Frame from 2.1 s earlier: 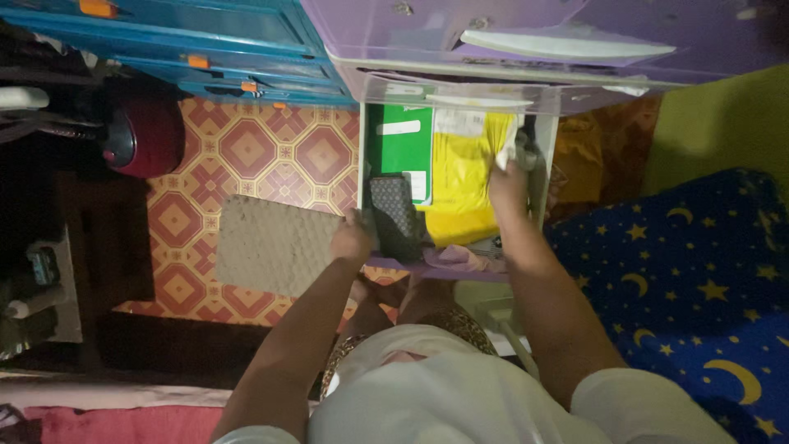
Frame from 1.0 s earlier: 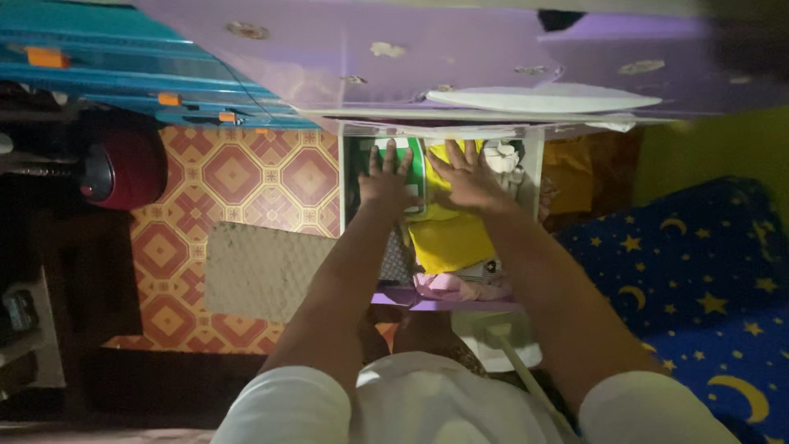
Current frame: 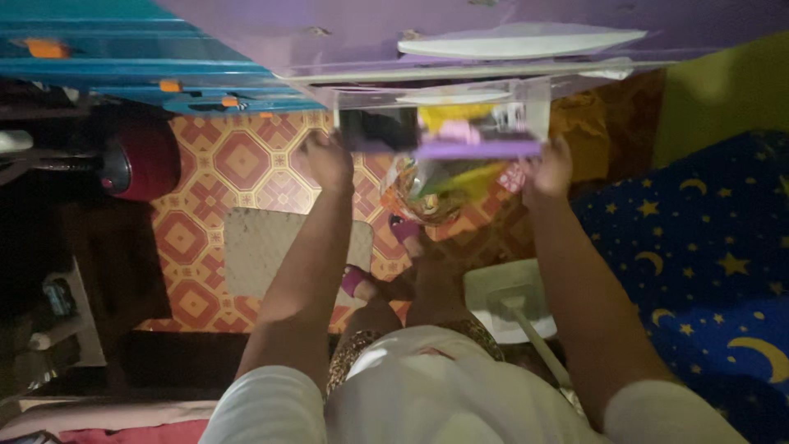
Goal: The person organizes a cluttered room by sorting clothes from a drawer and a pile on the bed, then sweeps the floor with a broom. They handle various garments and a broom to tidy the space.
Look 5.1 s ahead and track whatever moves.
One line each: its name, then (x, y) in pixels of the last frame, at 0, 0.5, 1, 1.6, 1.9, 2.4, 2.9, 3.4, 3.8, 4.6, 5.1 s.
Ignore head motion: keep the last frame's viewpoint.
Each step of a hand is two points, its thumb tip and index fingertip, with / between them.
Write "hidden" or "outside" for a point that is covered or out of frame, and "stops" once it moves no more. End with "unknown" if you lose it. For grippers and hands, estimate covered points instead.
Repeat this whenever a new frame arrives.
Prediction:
left hand: (333, 129)/(315, 132) (350, 137)/(323, 112) (364, 153)/(333, 134) (350, 132)/(324, 109) (362, 181)/(342, 155) (455, 208)/(461, 175) (640, 141)/(640, 107) (674, 13)/outside outside (649, 69)/(633, 61) (637, 109)/(612, 98)
right hand: (548, 143)/(554, 134) (539, 124)/(544, 115) (541, 139)/(549, 132) (530, 128)/(533, 121) (490, 213)/(501, 188) (525, 192)/(524, 184) (617, 67)/(616, 56) outside outside outside outside

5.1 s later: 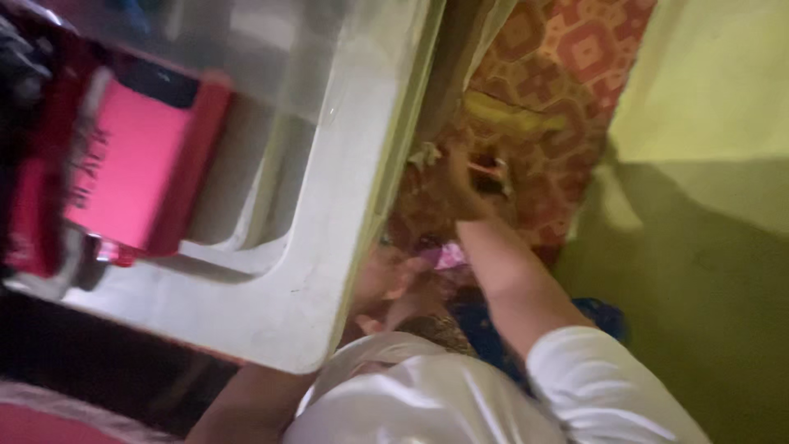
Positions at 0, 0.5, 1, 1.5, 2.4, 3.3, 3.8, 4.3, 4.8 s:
purple-fronted plastic drawer: hidden hidden (277, 212) (309, 216) (323, 214) (322, 206) stops
left hand: (406, 271)/(402, 253) (351, 247)/(343, 223) (273, 216)/(258, 210) (273, 196)/(283, 189) (330, 217)/(317, 199) outside outside outside outside
right hand: (427, 151)/(436, 143) (408, 174)/(421, 161) (368, 242)/(384, 224) (369, 238)/(389, 217) (365, 233)/(394, 223) (117, 356)/(36, 345) (57, 292)/outside outside outside

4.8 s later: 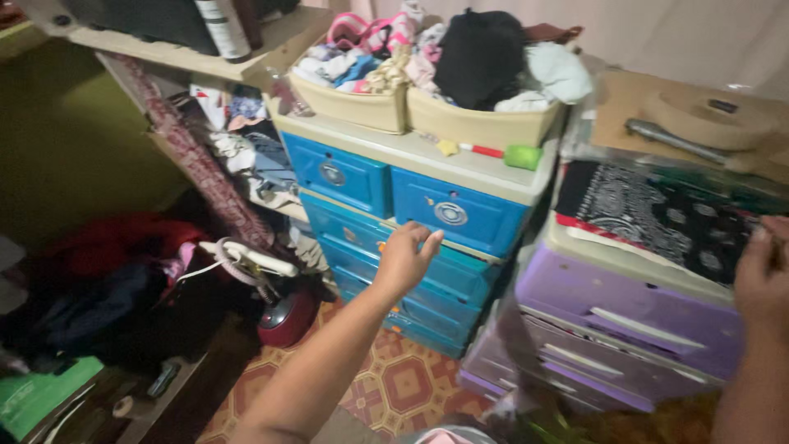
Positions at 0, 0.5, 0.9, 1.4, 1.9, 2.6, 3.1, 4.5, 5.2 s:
pink and white striped bra: (367, 32) (367, 32) (374, 30) (334, 11) (341, 56) outside (360, 42) (343, 37) (343, 37)
cream dotted scrunchie: (387, 74) (387, 74) (387, 74) (387, 74) (387, 74) (387, 74) (387, 74) (284, 12) (278, 17)
black bra: (478, 57) (478, 57) (478, 57) (478, 57) (478, 57) (478, 57) (464, 52) (459, 58) (524, 5)
left hand: (442, 236)/(432, 248) (355, 198)/(350, 180) (302, 114)/(300, 112) (313, 48)/(302, 19) (331, 93)/(330, 21) outside (404, 18)/outside (310, 35)/(309, 21) (423, 61)/(445, 12)
right hand: (752, 232)/(757, 222) (438, 127)/(434, 110) (404, 13)/outside outside (361, 38)/(353, 16) (388, 83)/(391, 65) (432, 45)/(434, 29) (430, 18)/(444, 1) outside

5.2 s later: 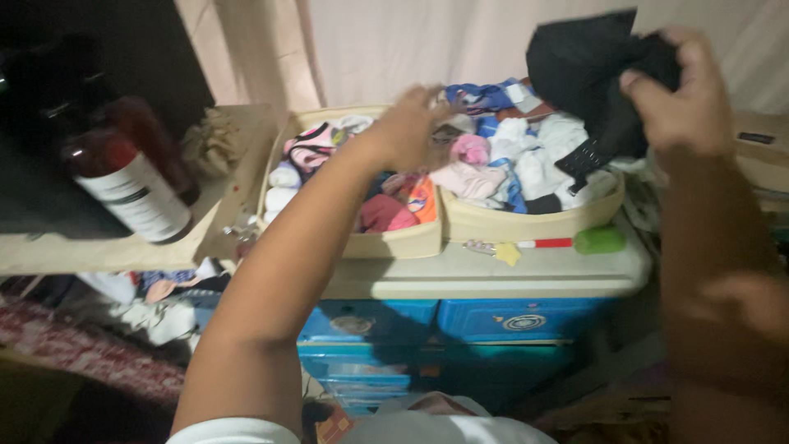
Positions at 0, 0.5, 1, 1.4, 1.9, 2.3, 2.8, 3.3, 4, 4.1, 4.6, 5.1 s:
black bra: (598, 84) (617, 43) (501, 146) (525, 156) stops
pale blue-white bra: (606, 138) (606, 138) (606, 138) (602, 137) (570, 103) (582, 120) (590, 128) (590, 128) (590, 128) (590, 128) (590, 128) hidden
rust-brown bra: (560, 90) (560, 90) (560, 90) (570, 94) (548, 64) (541, 94) (546, 96) (546, 96) (546, 96) (546, 96) (546, 96) hidden
beige basket of socks and underwear: (355, 191) (355, 191) (355, 191) (355, 191) (355, 191) (355, 191) (355, 191) (350, 178) (350, 183) (352, 183) (350, 175) (345, 183)
beige basket of bras: (530, 183) (530, 183) (530, 183) (530, 183) (530, 183) (530, 183) (530, 183) (530, 183) (510, 185) (510, 186) (507, 185) (377, 222)
pink keychain in clear wrapper: (243, 239) (243, 239) (243, 239) (243, 239) (243, 239) (243, 239) (243, 239) (243, 239) (243, 239) (243, 239) (243, 239) (260, 236)
left hand: (457, 161)/(468, 98) (500, 214)/(512, 150) (462, 53)/(452, 46) (555, 116)/(558, 59) (515, 86)/(530, 64) (527, 143)/(541, 131) (518, 222)/(538, 170) (398, 253)/(377, 219) (393, 256)/(363, 218) (381, 256)/(341, 223) (374, 246)/(333, 222) (294, 243)/(230, 226)
right hand: (627, 77)/(646, 43) (675, 18)/outside (524, 224)/(495, 178) (630, 140)/(628, 111) (610, 146)/(599, 147) (597, 174)/(590, 172) (593, 255)/(588, 234) (598, 261)/(589, 239) (523, 241)/(528, 223) (499, 240)/(512, 221) (506, 238)/(528, 235) (394, 272)/(394, 260)

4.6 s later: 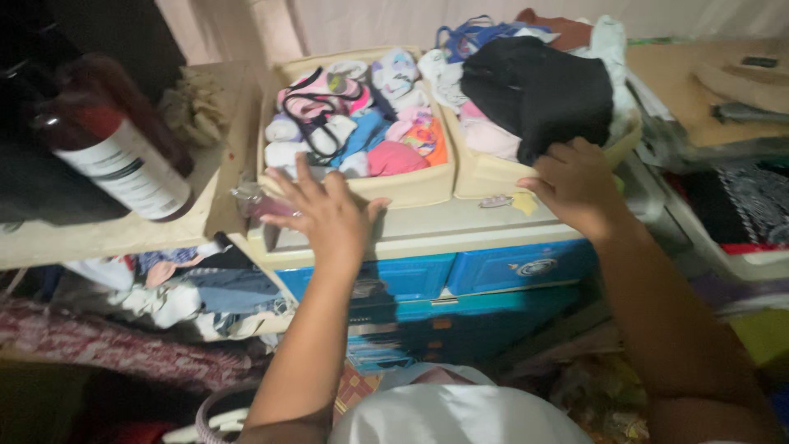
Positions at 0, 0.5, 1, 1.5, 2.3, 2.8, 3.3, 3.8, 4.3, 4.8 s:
beige basket of bras: (540, 123) (457, 163) (457, 163) hidden hidden hidden hidden hidden hidden hidden
pink keychain in clear wrapper: (265, 205) (268, 204) (301, 205) (298, 211) hidden hidden hidden hidden hidden hidden
left hand: (387, 204)/(341, 183) (303, 209)/(233, 196) (329, 222)/(271, 201) (295, 319)/(257, 306) outside outside outside outside outside outside
right hand: (523, 184)/(545, 179) (415, 229)/(415, 216) (360, 253)/(351, 233) (364, 245)/(365, 245) outside outside outside outside outside outside

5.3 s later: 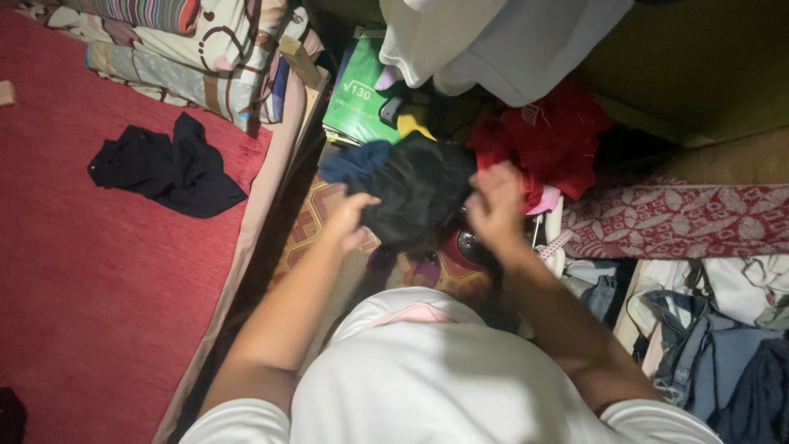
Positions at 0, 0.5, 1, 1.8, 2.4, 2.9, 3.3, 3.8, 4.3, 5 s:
black and blue garment: (404, 185) (162, 141) (205, 148) stops
red Ferrari shirt: (542, 142) (536, 146) (537, 143) (382, 269) (333, 280) (343, 279) (345, 279) (297, 234) (185, 264) (134, 241)
pink and lavender floral garment: (545, 200) (545, 200) (545, 200) (545, 200) (545, 200) (543, 149) (547, 152) (599, 175) (241, 177) (112, 160)
left hand: (375, 199)/(382, 192) (191, 188)/(169, 179) (375, 213)/(353, 203) (326, 262)/(353, 250) (316, 258)/(318, 233) (321, 259)/(321, 231) (322, 256)/(315, 228) (273, 222)/(254, 209) (164, 266)/(146, 288) (151, 206)/(99, 217)
right hand: (472, 204)/(474, 182) (502, 168)/(533, 164) (497, 161)/(510, 170) (452, 224)/(455, 199) (415, 198)/(402, 188) (514, 182)/(524, 187) (547, 162)/(536, 170) (626, 149)/(603, 137) (241, 154)/(236, 149) (23, 426)/outside

